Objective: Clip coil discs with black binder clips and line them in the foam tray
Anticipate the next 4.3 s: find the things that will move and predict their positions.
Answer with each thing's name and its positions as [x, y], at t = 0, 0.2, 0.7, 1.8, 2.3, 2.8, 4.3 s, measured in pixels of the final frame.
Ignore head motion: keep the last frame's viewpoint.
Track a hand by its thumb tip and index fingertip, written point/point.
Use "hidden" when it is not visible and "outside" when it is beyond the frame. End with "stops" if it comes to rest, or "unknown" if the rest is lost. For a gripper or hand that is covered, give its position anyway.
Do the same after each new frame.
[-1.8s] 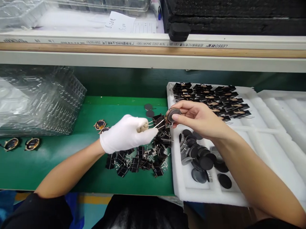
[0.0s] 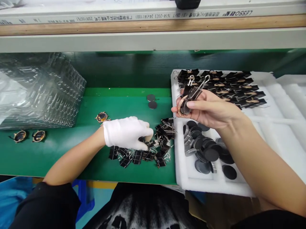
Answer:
gold-rimmed coil disc with black pad: [184, 106] [183, 107] [179, 127] [173, 99] [174, 102] [174, 106] [157, 121]
black binder clip: [194, 94] [193, 95] [186, 116] [187, 93] [188, 98] [187, 103] [169, 123]
black binder clip: hidden hidden [147, 129] [157, 102] [161, 106] [160, 109] [149, 120]
left hand: [147, 147]/[144, 142] [149, 147]/[145, 144] [151, 117]/[142, 124] [151, 106]/[141, 117] [155, 110]/[145, 122] [154, 114]/[145, 120] [144, 101]/[136, 118]
right hand: [184, 104]/[183, 99] [183, 104]/[183, 97] [181, 130]/[172, 121] [171, 100]/[175, 99] [170, 104]/[174, 98] [168, 111]/[169, 103] [153, 122]/[154, 125]

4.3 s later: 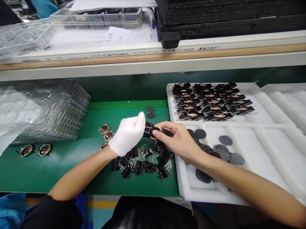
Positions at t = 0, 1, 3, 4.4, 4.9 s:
gold-rimmed coil disc with black pad: [156, 131] [273, 110] hidden [244, 119] [244, 119]
black binder clip: [167, 133] [283, 113] hidden [252, 119] [252, 119]
black binder clip: [149, 130] [256, 112] hidden [235, 119] [235, 119]
gold-rimmed coil disc: [105, 147] hidden [108, 139] [148, 126] [149, 127]
dark round pad: hidden hidden [176, 141] [155, 124] [159, 128]
black binder clip with white padding: [147, 153] [147, 153] [147, 153] [152, 114] [154, 118]
left hand: [144, 113]/[137, 128] [143, 116]/[140, 119] [116, 138]/[118, 136] [144, 112]/[139, 124] [153, 128]/[135, 134]
right hand: [152, 133]/[153, 134] [251, 115]/[248, 112] [169, 147]/[164, 138] [155, 125]/[152, 121] [158, 130]/[154, 124]

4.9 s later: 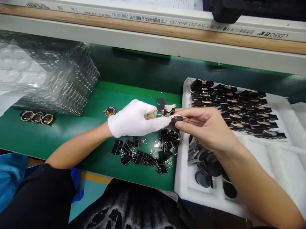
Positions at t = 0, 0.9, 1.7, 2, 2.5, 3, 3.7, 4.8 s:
gold-rimmed coil disc: [177, 119] [182, 101] [186, 108] [185, 111] [189, 124] [181, 110] [179, 116] [193, 107]
dark round pad: [176, 122] [182, 102] [186, 110] [186, 113] [188, 124] hidden hidden hidden
black binder clip with white padding: [169, 111] [169, 108] [169, 114] [170, 116] [174, 123] [167, 110] [168, 114] [158, 109]
left hand: [167, 121]/[145, 123] [163, 113]/[152, 125] [164, 120]/[150, 124] [165, 121]/[150, 124] [169, 126]/[165, 128] [166, 109]/[161, 118] [165, 111]/[160, 118] [160, 106]/[155, 111]
right hand: [173, 125]/[172, 117] [180, 103]/[177, 103] [180, 110]/[180, 106] [179, 112]/[177, 110] [188, 123]/[183, 127] [186, 114]/[176, 107] [175, 126]/[178, 106] [182, 120]/[193, 97]

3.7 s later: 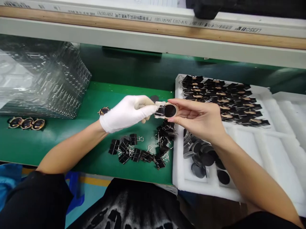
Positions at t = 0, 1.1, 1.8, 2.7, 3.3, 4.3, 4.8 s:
gold-rimmed coil disc: [170, 111] [182, 101] [177, 103] [169, 108] [164, 113] [160, 122] [157, 124]
black binder clip with white padding: [161, 110] [151, 106] hidden hidden hidden hidden hidden
left hand: [157, 107]/[153, 114] [152, 102]/[148, 108] [153, 142]/[150, 132] [154, 108]/[155, 106] [151, 101]/[153, 102] [151, 114]/[153, 119] [147, 108]/[156, 104]
right hand: [167, 121]/[169, 101] [173, 114]/[181, 91] [170, 117]/[176, 95] [164, 119]/[166, 99] [159, 124]/[161, 105] [156, 134]/[150, 116] [155, 130]/[151, 118]

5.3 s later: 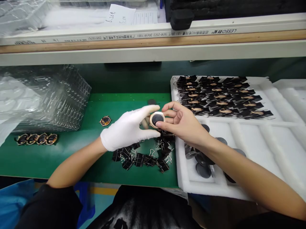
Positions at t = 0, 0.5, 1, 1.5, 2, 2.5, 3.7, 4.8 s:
left hand: [158, 133]/[160, 109] [157, 123]/[156, 112] [158, 124]/[157, 107] [157, 124]/[158, 108] [158, 126]/[159, 109] [158, 127]/[159, 109] [156, 118]/[157, 119] [155, 117]/[154, 104]
right hand: [155, 125]/[163, 112] [159, 114]/[162, 114] [159, 114]/[162, 113] [158, 116]/[161, 120] [157, 122]/[160, 121] [156, 121]/[161, 120] [154, 127]/[161, 124] [153, 124]/[152, 116]

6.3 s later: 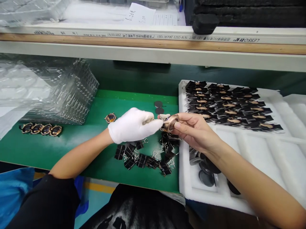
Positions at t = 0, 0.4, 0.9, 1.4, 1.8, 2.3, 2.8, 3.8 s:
gold-rimmed coil disc: [172, 123] [179, 112] [177, 116] [179, 116] [178, 117] [178, 117] [182, 108] [174, 115]
black binder clip with white padding: [164, 120] [162, 116] [167, 119] [168, 120] [167, 119] [167, 120] [155, 110] [160, 110]
left hand: [159, 122]/[143, 127] [155, 121]/[139, 124] [160, 124]/[144, 130] [160, 124]/[147, 134] [160, 123]/[148, 134] [160, 124]/[146, 133] [155, 112]/[143, 127] [158, 120]/[153, 125]
right hand: [173, 124]/[167, 122] [178, 113]/[173, 112] [178, 116]/[175, 116] [179, 117]/[176, 117] [178, 115]/[175, 117] [178, 117]/[176, 118] [183, 110]/[180, 107] [170, 117]/[169, 113]

